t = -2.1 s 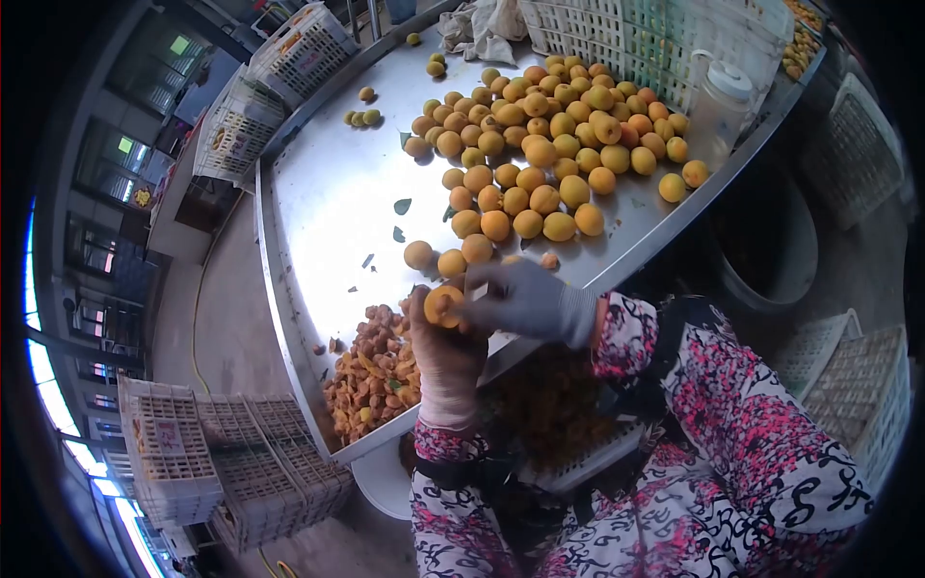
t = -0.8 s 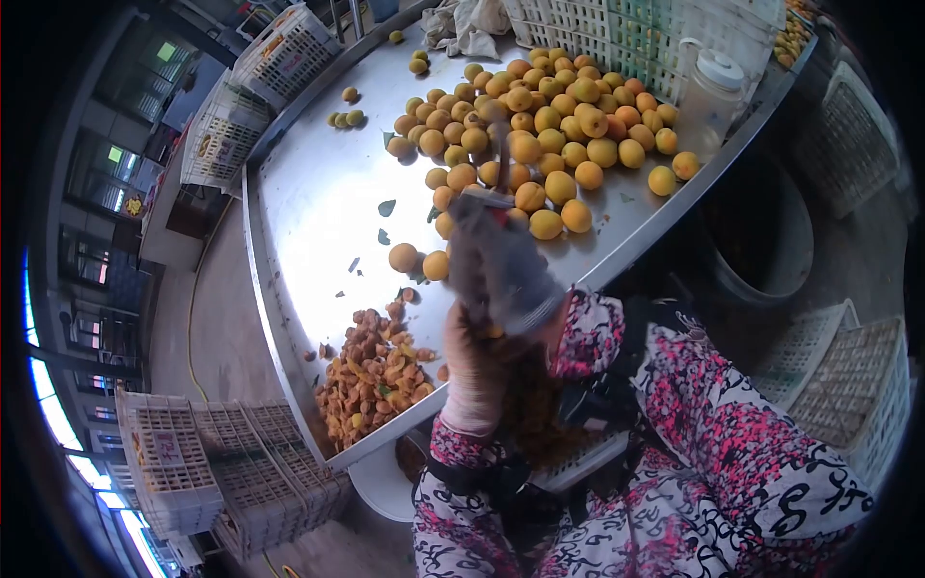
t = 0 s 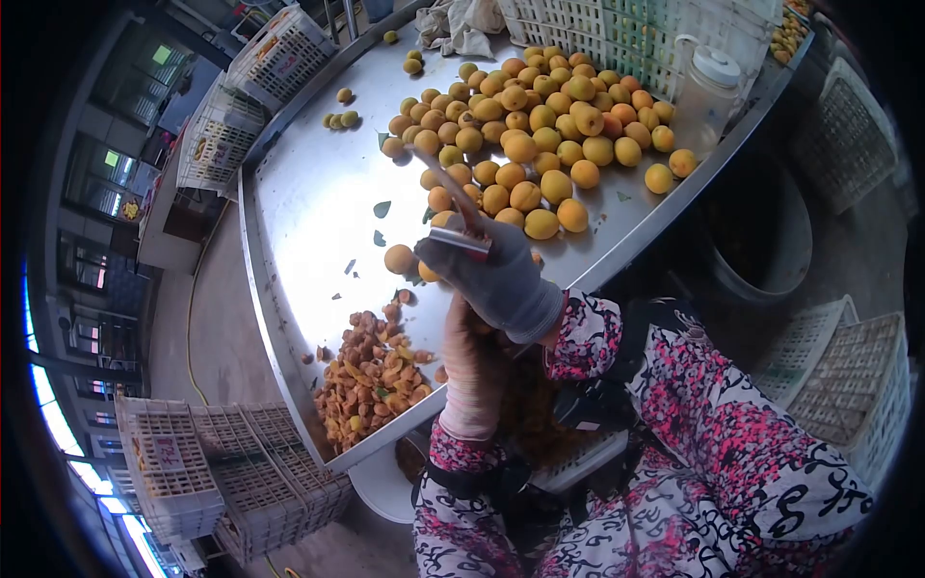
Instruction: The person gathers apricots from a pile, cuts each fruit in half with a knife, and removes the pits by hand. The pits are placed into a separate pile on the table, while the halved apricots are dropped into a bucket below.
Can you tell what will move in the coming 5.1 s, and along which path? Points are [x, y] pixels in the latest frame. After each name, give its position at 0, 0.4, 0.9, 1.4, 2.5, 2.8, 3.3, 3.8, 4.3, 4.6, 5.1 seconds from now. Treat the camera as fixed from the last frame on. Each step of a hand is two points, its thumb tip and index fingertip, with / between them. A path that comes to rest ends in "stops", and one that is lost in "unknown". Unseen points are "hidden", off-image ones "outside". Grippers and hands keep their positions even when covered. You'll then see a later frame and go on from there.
curved knife with red handle: [474, 231] [497, 186] [427, 280] [498, 178] [454, 264] [456, 263] [456, 273] [491, 190] [509, 180] [510, 182] [481, 229]
cut apricot: [489, 334] [489, 336] [484, 325] [479, 316] hidden hidden hidden hidden hidden hidden hidden
yellow apricot: [455, 252] [455, 252] [455, 252] [455, 252] [455, 252] [455, 252] [455, 252] [455, 252] [455, 252] [457, 248] [437, 300]
left hand: [458, 285]/[490, 268] [462, 318]/[490, 331] [466, 286]/[480, 272] [450, 290]/[475, 298] [430, 304]/[420, 275] [435, 298]/[437, 278] [415, 293]/[423, 282] [498, 376]/[511, 365] [485, 316]/[480, 304] [474, 261]/[438, 249] [419, 316]/[438, 265]
right hand: [417, 246]/[425, 245] [455, 212]/[478, 249] [394, 296]/[417, 288] [457, 177]/[470, 214] [435, 290]/[442, 314] [436, 288]/[430, 299] [445, 308]/[442, 303] [476, 217]/[474, 223] [493, 194]/[498, 215] [497, 193]/[503, 217] [471, 241]/[476, 263]

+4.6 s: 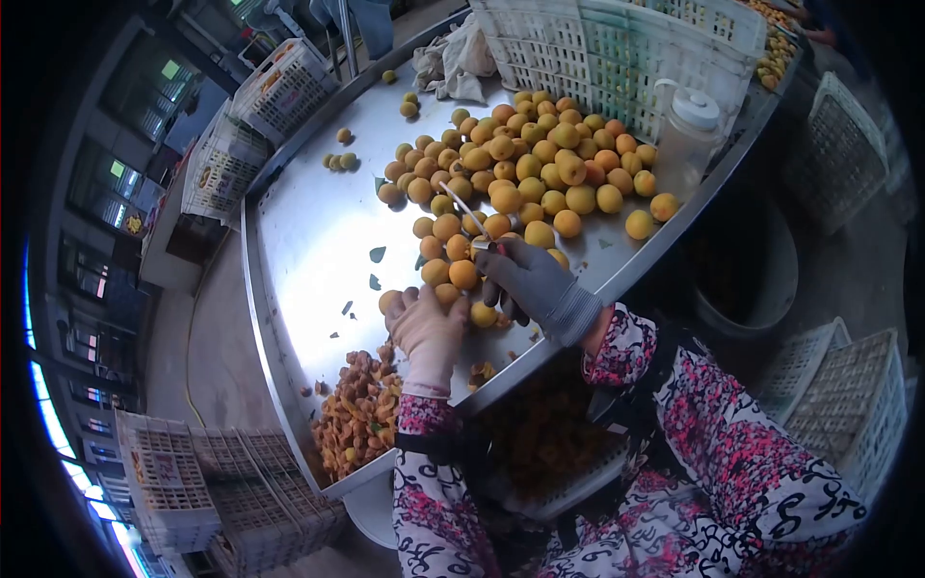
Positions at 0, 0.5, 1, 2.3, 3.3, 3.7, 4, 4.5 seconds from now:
curved knife with red handle: [490, 241] [463, 286] [424, 329] [434, 356] [436, 352] stops
yellow apricot: [447, 295] [425, 348] [413, 351] [393, 350] [391, 341] [395, 344] [409, 339] [401, 337]
left hand: [463, 307]/[429, 295] [407, 363]/[426, 316] [382, 349]/[416, 320] [378, 364]/[383, 318] [384, 349]/[390, 316] [381, 348]/[395, 317] [383, 344]/[410, 317] [383, 346]/[404, 320]
right hand: [478, 253]/[485, 273] [454, 297]/[459, 315] [428, 348]/[435, 342] [428, 376]/[446, 359] [425, 368]/[446, 362] [429, 369]/[441, 358] stops

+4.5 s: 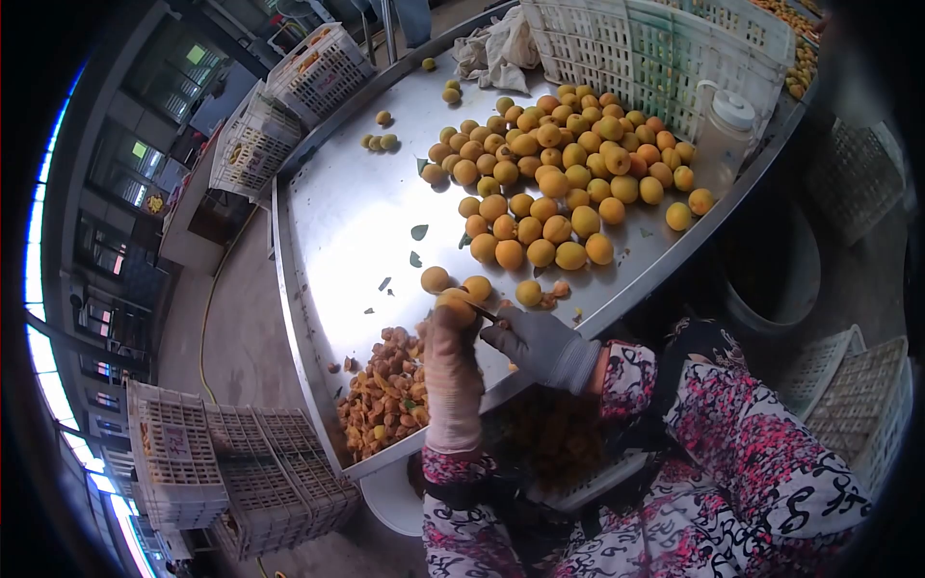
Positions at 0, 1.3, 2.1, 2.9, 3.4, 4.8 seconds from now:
curved knife with red handle: [493, 318] [486, 325] [487, 323] [487, 346] [500, 339] [488, 341]
yellow apricot: [455, 306] [454, 316] [451, 312] [454, 333] [470, 326] [462, 335]
left hand: [437, 313]/[457, 290] [437, 319]/[457, 303] [420, 308]/[455, 294] [430, 323]/[454, 304] [448, 315]/[475, 307] [441, 339]/[468, 323]
right hand: [486, 332]/[498, 330] [477, 341]/[496, 335] [479, 341]/[487, 319] [484, 368]/[472, 350] [498, 351]/[513, 346] [491, 358]/[501, 353]

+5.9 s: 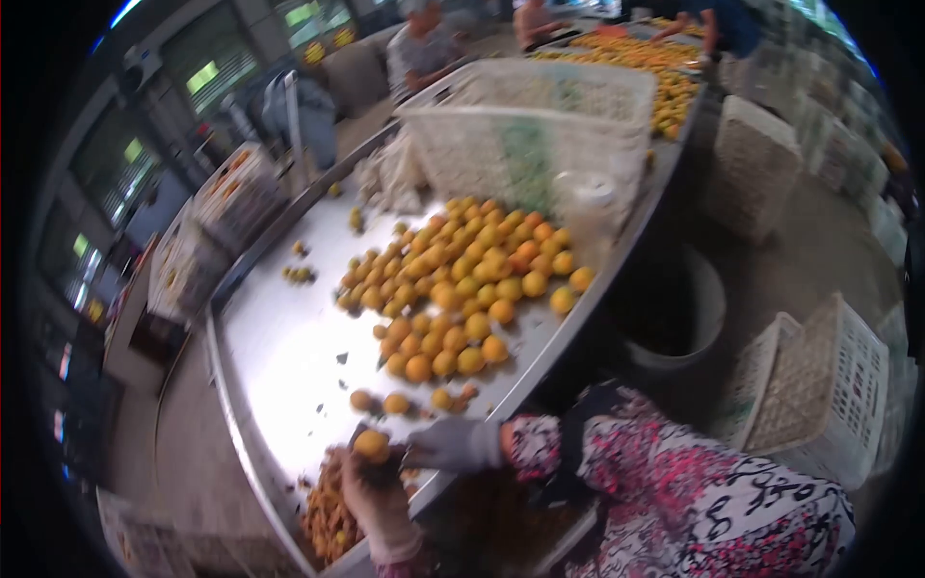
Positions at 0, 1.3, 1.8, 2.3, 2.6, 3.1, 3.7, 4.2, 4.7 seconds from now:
curved knife with red handle: [403, 448] [403, 403] [404, 415] [396, 410] [393, 409] [407, 412] [420, 411] [412, 408] [415, 402]
yellow apricot: [371, 445] [400, 439] [409, 451] hidden hidden hidden hidden hidden hidden
left hand: [349, 454]/[361, 431] [411, 449]/[380, 422] [414, 452]/[389, 425] [402, 454]/[386, 429] [398, 452]/[385, 422] [408, 445]/[395, 424] [434, 450]/[417, 430] [420, 441]/[402, 424] [398, 429]/[398, 415]
right hand: [407, 467]/[416, 455] [393, 431]/[397, 412] [405, 441]/[398, 435] [386, 439]/[394, 427] [380, 435]/[382, 418] [401, 434]/[395, 448] [420, 418]/[416, 410] [393, 423]/[396, 410] [399, 416]/[397, 409]

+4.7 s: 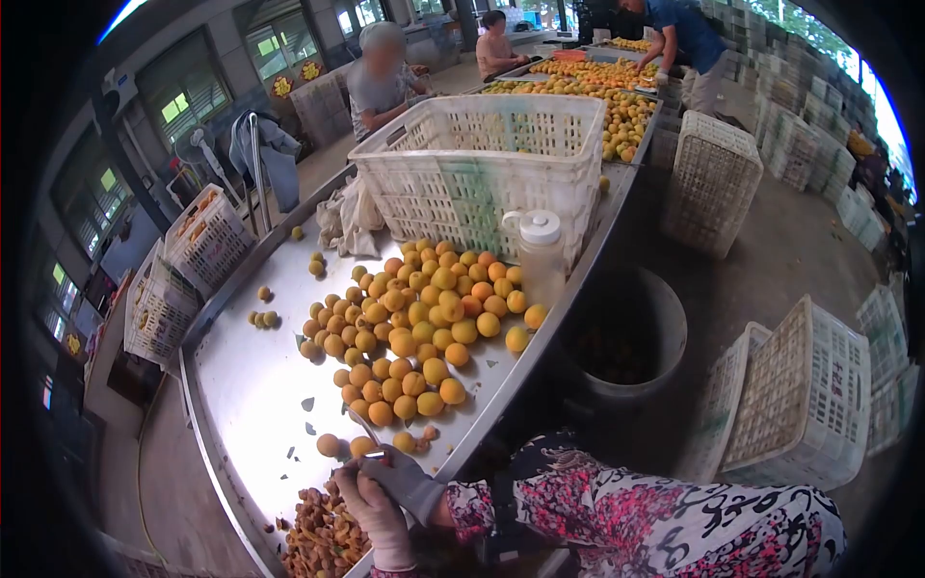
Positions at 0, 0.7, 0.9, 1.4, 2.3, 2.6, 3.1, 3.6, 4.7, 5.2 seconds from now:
curved knife with red handle: [376, 447] [367, 446] [366, 454] [434, 490] [567, 548] [577, 532] [562, 546] [553, 538] [471, 532] [430, 520]
apricot half: hidden hidden hidden hidden hidden hidden hidden hidden [490, 564] [439, 565]
left hand: [360, 474]/[359, 460] [380, 484]/[368, 463] [376, 483]/[359, 462] [477, 546]/[458, 515] outside/[583, 573] [594, 571]/[592, 551] outside/[588, 563] outside/[577, 567] outside/[424, 573] [334, 570]/[356, 553]
right hand: [360, 461]/[360, 454] [355, 459]/[357, 456] [361, 474]/[363, 477] [416, 519]/[408, 521] [570, 570]/[553, 568] [580, 567]/[567, 566] [561, 571]/outside [551, 553]/[553, 573] [470, 552]/[470, 557] [421, 536]/[433, 535]

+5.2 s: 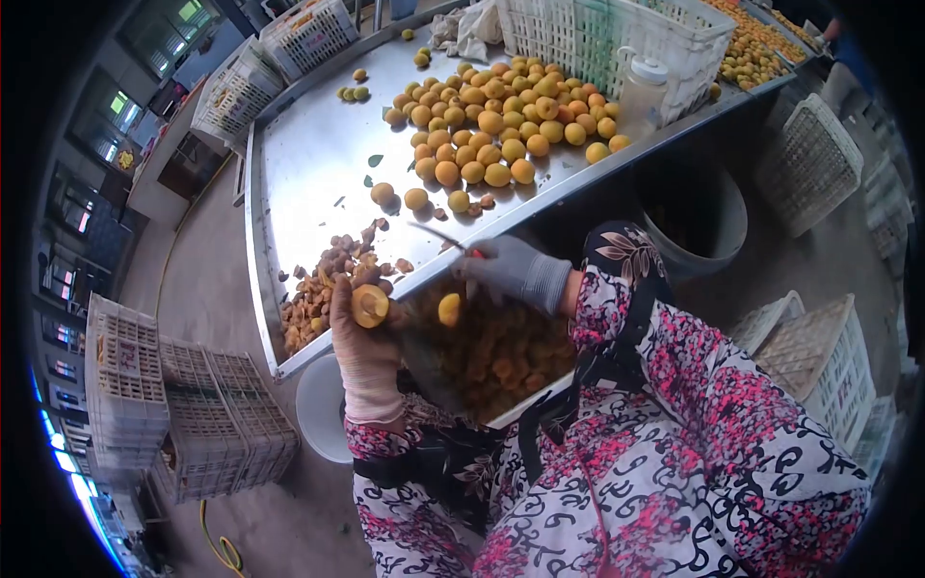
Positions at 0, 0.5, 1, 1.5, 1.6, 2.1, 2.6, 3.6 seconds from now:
curved knife with red handle: [465, 250] [466, 109] [467, 100] [430, 145] [438, 127] [412, 167] [417, 186] [476, 100]
yellow apricot: [369, 305] [406, 219] [438, 228] [431, 228] [428, 227] [424, 220] [406, 216] [445, 221]
left hand: [338, 281]/[371, 271] [389, 200]/[410, 196] [412, 199]/[438, 206] [415, 223]/[435, 219] [437, 231]/[442, 218] [417, 194]/[433, 197] [387, 192]/[413, 199] [429, 206]/[451, 202]
right hand: [449, 261]/[459, 274] [442, 115]/[458, 144] [437, 104]/[445, 129] [415, 151]/[412, 143] [417, 137]/[414, 143] [410, 176]/[420, 178] [405, 203]/[412, 206] [452, 101]/[460, 134]

